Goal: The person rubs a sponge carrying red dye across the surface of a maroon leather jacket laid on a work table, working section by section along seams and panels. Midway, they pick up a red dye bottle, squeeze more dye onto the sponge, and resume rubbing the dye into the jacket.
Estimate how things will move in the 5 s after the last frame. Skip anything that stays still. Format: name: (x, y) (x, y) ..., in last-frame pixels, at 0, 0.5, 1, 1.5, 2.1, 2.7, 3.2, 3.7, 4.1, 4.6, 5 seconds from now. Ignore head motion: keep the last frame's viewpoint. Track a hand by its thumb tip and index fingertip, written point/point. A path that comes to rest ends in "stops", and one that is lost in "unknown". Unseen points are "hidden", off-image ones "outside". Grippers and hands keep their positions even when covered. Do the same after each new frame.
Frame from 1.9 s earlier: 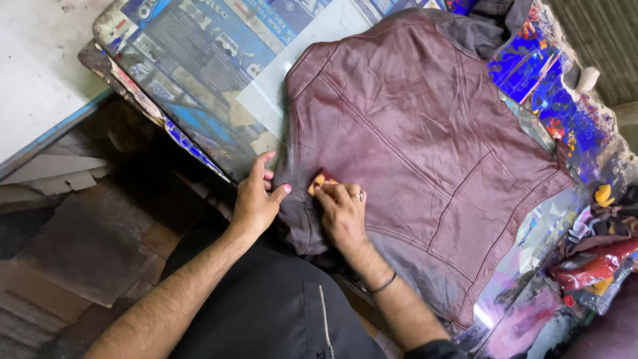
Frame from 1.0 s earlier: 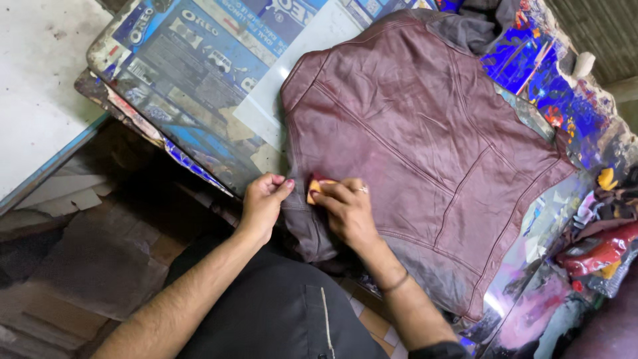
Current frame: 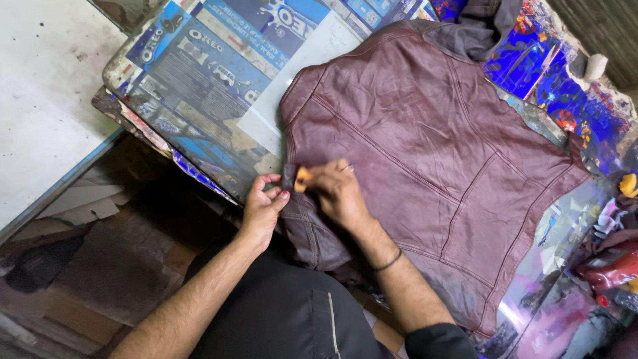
orange dye-stained sponge: (303, 178) (340, 199) (313, 229) (314, 234) (300, 224) (307, 220) (272, 131) (280, 136) (292, 169) (303, 206) (336, 184)
left hand: (289, 193)/(282, 175) (293, 216)/(285, 191) (291, 216)/(279, 183) (291, 217)/(279, 181) (289, 219)/(275, 179) (289, 218)/(285, 182) (283, 193)/(285, 156) (282, 195)/(289, 158) (283, 198)/(289, 162) (280, 199)/(286, 161) (281, 201)/(281, 166)
right hand: (320, 193)/(307, 186) (342, 214)/(339, 201) (329, 227)/(314, 225) (335, 239)/(317, 230) (321, 233)/(303, 226) (325, 226)/(309, 215) (288, 143)/(273, 130) (300, 150)/(282, 137) (309, 186)/(293, 172) (322, 217)/(311, 204) (336, 202)/(333, 189)

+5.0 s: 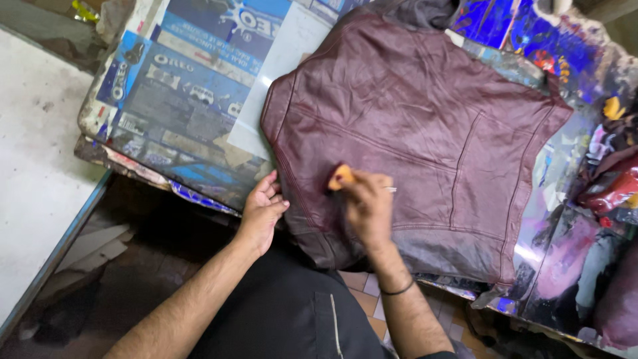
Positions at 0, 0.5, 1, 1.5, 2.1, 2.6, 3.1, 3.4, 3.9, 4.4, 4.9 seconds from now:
orange dye-stained sponge: (340, 177) (321, 226) (348, 216) (362, 216) (356, 230) (328, 205) (369, 229) (362, 227) (387, 232) (460, 215) (449, 170)
left hand: (289, 204)/(280, 170) (305, 234)/(301, 214) (301, 233)/(296, 208) (309, 242)/(312, 224) (308, 243)/(307, 219) (294, 234)/(290, 204) (291, 235)/(285, 204) (288, 236)/(282, 203) (280, 237)/(271, 203) (270, 223)/(249, 191) (299, 225)/(266, 187)
right hand: (343, 194)/(339, 183) (334, 233)/(322, 224) (353, 228)/(346, 218) (354, 231)/(349, 220) (359, 243)/(356, 229) (340, 214)/(333, 203) (361, 244)/(357, 231) (363, 239)/(362, 228) (372, 245)/(371, 232) (443, 223)/(453, 214) (455, 182)/(451, 169)

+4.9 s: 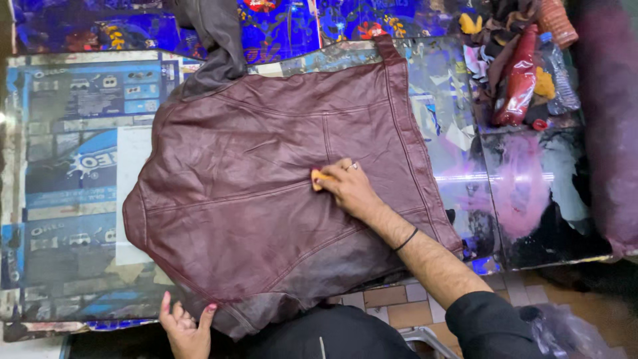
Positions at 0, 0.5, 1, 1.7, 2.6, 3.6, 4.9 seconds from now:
orange dye-stained sponge: (320, 178) (319, 188) (415, 140) (525, 187) (494, 176) (234, 244) (514, 155)
left hand: (214, 300)/(161, 284) (212, 291)/(162, 282) (184, 299)/(159, 282) (166, 301)/(154, 285) (173, 292)/(171, 281) (198, 290)/(204, 291) (181, 292)/(170, 289)
right hand: (334, 184)/(320, 176) (330, 190)/(320, 183) (415, 153)/(416, 145) (531, 198)/(533, 192) (505, 170)/(499, 157) (243, 248)/(220, 248) (493, 163)/(513, 152)

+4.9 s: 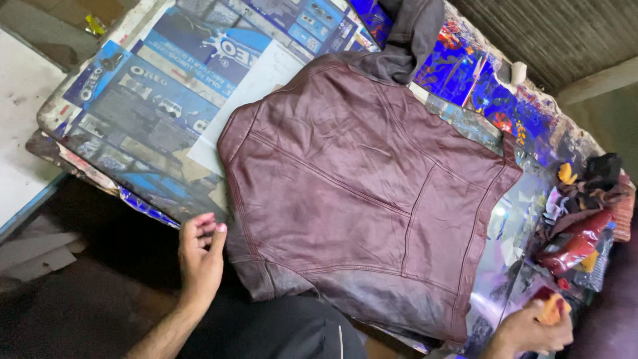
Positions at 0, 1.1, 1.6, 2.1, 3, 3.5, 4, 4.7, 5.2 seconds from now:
orange dye-stained sponge: (549, 307) (512, 331) stops
maroon leather jacket: (364, 191) (352, 198) (337, 146) (355, 144) (362, 146) (361, 152) (348, 147) stops
left hand: (224, 227)/(214, 217) (371, 80)/(363, 57) unknown
right hand: (530, 302)/(553, 306) (454, 349)/(474, 341) (453, 298)/(471, 297) (472, 274)/(480, 275) (475, 278)/(492, 274) (471, 287)/(492, 283) (463, 274)/(466, 262) (528, 257)/(560, 249) (562, 243)/(610, 247)

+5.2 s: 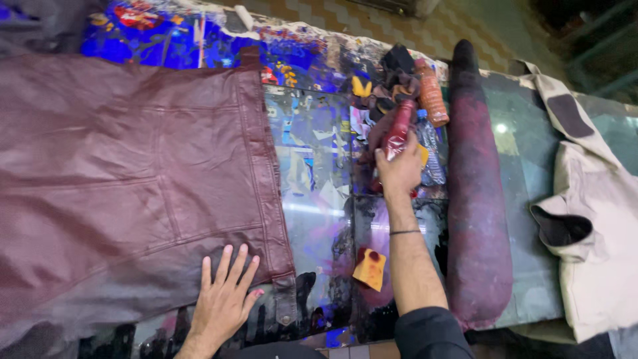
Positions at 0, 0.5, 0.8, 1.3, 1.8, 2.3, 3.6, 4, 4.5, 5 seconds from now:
orange dye-stained sponge: (370, 268) (370, 268) (370, 268) (370, 268) (368, 266) (364, 268) (377, 276) (379, 282) stops
red dye bottle: (397, 138) (386, 226) (342, 265) (315, 293) (294, 297) (319, 277) (355, 210) (350, 204) stops
left hand: (261, 292)/(256, 257) (259, 289)/(255, 255) (270, 292)/(255, 254) (333, 338)/(306, 278) (308, 314)/(298, 282) (333, 294)/(322, 262) (353, 225)/(360, 199) (343, 217)/(357, 194) (344, 213)/(357, 191) (347, 212)/(358, 192)
right hand: (378, 152)/(415, 132) (361, 245)/(389, 216) (327, 285)/(351, 256) (311, 333)/(332, 291) (363, 281)/(388, 266) (357, 275)/(377, 258) (372, 282)/(385, 268) (372, 289)/(385, 274) stops

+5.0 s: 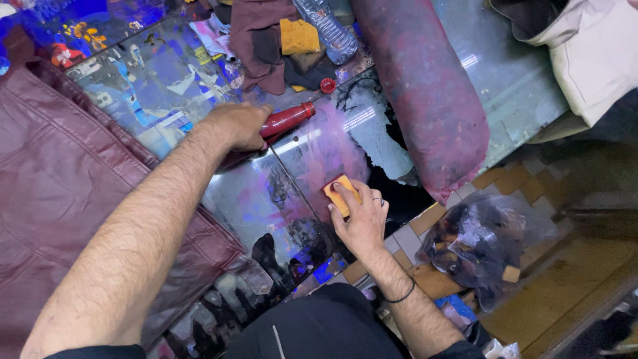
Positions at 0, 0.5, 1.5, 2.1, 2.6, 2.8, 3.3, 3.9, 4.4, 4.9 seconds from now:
orange dye-stained sponge: (341, 194) (343, 194) (344, 193) (343, 193) (349, 127) (342, 140) (342, 186) (322, 127) (337, 179) (336, 184)
red dye bottle: (265, 130) (269, 129) (271, 126) (271, 126) (270, 142) (265, 141) (258, 48) stops
left hand: (261, 148)/(265, 116) (262, 145)/(267, 114) (262, 142)/(267, 117) (263, 143)/(267, 116) (274, 162)/(282, 134) (269, 158)/(277, 128) (275, 44)/(243, 8) (271, 69)/(227, 25) (178, 284)/(155, 275) (161, 335)/(145, 325)
right hand: (332, 208)/(337, 186) (332, 208)/(338, 186) (332, 208)/(337, 186) (332, 208)/(337, 186) (359, 124)/(348, 116) (358, 128)/(340, 123) (358, 184)/(351, 171) (330, 140)/(332, 121) (354, 180)/(350, 165) (354, 184)/(348, 171)

